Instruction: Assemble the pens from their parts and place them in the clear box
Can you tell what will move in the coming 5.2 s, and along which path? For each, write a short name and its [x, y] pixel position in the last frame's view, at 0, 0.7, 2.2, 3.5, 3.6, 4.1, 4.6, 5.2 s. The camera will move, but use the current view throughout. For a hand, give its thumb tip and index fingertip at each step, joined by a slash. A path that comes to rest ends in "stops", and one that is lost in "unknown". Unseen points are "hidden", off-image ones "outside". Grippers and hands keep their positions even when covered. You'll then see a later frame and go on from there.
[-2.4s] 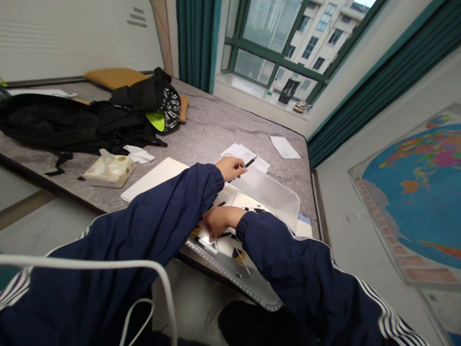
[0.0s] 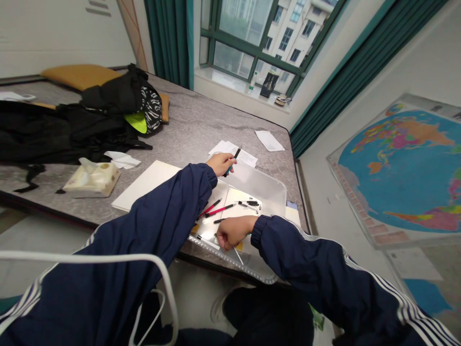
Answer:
teal pen with black grip: [232, 161] [234, 160] [230, 152] [234, 151] stops
left hand: [235, 162]/[236, 165] [236, 163]/[237, 166] [234, 148]/[232, 151] [238, 149]/[235, 149] stops
right hand: [230, 250]/[225, 249] [252, 190]/[250, 191] [237, 172]/[239, 168] [239, 169]/[241, 167] [239, 169]/[242, 167] [245, 166]/[241, 169] stops

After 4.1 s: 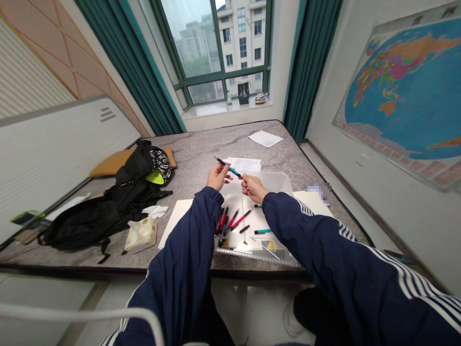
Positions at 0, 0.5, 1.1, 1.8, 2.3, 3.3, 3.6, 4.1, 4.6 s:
teal pen with black grip: [230, 168] [228, 168] [229, 168] [228, 168] [228, 168] [235, 203] [242, 216] [234, 220] [230, 224]
left hand: [230, 164]/[230, 165] [229, 163]/[229, 165] [231, 165]/[230, 166] [230, 164]/[229, 166] [230, 167]/[229, 166] [241, 209]/[234, 207] [239, 199]/[235, 199] [239, 186]/[238, 189] [239, 184]/[237, 187]
right hand: [243, 174]/[241, 178] [241, 172]/[241, 179] [243, 173]/[242, 180] [241, 176]/[240, 180] [241, 175]/[238, 178] [239, 190]/[238, 192] [239, 198]/[240, 198] [234, 211]/[240, 213] [233, 220]/[241, 220]

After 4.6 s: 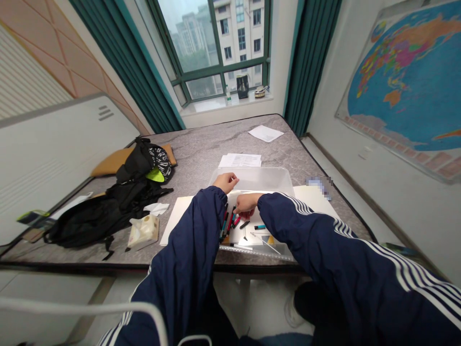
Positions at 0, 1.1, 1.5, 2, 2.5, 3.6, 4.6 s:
teal pen with black grip: [230, 220] [235, 218] [238, 217] [239, 205] [234, 216] [244, 217] [244, 217]
red pen with black grip: [236, 221] [228, 207] [231, 206] [233, 192] [233, 211] [241, 212] [241, 212]
left hand: [238, 180]/[237, 183] [235, 172]/[234, 175] [234, 171]/[233, 174] [235, 173]/[234, 176] stops
right hand: [234, 216]/[241, 216] [230, 215]/[222, 205] [229, 212]/[220, 201] [228, 201]/[229, 190] [230, 212]/[227, 211] [243, 219]/[244, 213] [225, 230]/[225, 222]

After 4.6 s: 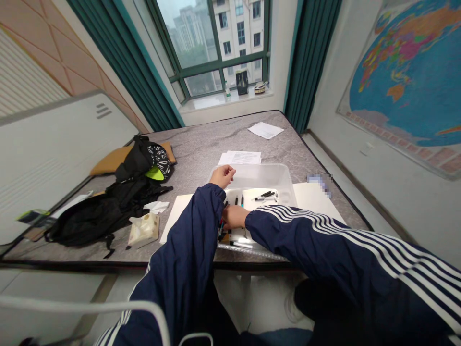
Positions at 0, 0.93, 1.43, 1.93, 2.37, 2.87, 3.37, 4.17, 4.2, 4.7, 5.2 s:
teal pen barrel: [261, 225] [261, 225] [261, 225] [261, 225] [261, 225] [261, 225] [251, 208] [236, 182] stops
black pen grip section: [245, 223] [245, 223] [245, 223] [242, 213] [239, 192] hidden hidden [251, 211] stops
left hand: [235, 171]/[234, 174] [236, 173]/[234, 176] [236, 172]/[234, 176] [236, 172]/[235, 176] [238, 176]/[236, 178] [237, 176]/[236, 179] [237, 175]/[236, 178] [236, 172]/[238, 176] [236, 174]/[238, 175] [234, 181]/[238, 173] [238, 183]/[240, 176]

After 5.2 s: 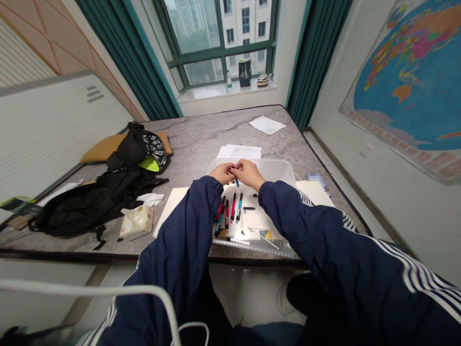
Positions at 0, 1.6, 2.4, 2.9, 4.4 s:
teal pen barrel: [236, 178] [230, 173] [231, 177] [228, 170] [231, 168]
black pen grip section: [249, 209] [249, 209] [249, 209] [240, 190] [237, 165]
left hand: [237, 179]/[239, 171] [237, 176]/[237, 173] [236, 174]/[236, 171] [234, 173]/[236, 173] [241, 170]/[236, 169]
right hand: [233, 170]/[235, 170] [240, 221]/[238, 217] [253, 207]/[246, 204] [244, 192]/[242, 188] [239, 158]/[237, 158]

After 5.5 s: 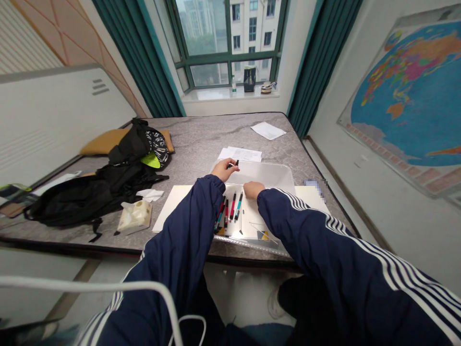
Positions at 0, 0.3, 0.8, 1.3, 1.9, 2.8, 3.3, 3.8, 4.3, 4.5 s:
black pen grip section: [236, 162] [234, 160] [238, 173] [239, 170] [239, 169] [238, 165] [238, 164] stops
thin white pen refill: hidden [243, 168] [244, 164] [247, 162] [243, 163] [240, 156] [240, 156] [236, 154] stops
small black pen tip: [241, 232] [241, 232] [241, 232] [241, 232] [241, 232] [241, 232] [240, 211] [240, 191] [239, 173] [248, 169]
left hand: [238, 168]/[237, 167] [235, 164]/[235, 163] [239, 178]/[237, 175] [240, 175]/[238, 173] [240, 174]/[239, 172] [238, 169]/[239, 168] [238, 168]/[239, 168] [238, 168]/[237, 168] stops
right hand: [247, 194]/[245, 191] [242, 165]/[240, 162] [253, 149]/[252, 146] [245, 155]/[244, 155] [243, 159]/[240, 158] [238, 231]/[240, 222] [244, 237]/[240, 233] [240, 236]/[237, 235] [241, 175]/[238, 174] [247, 171]/[247, 168]

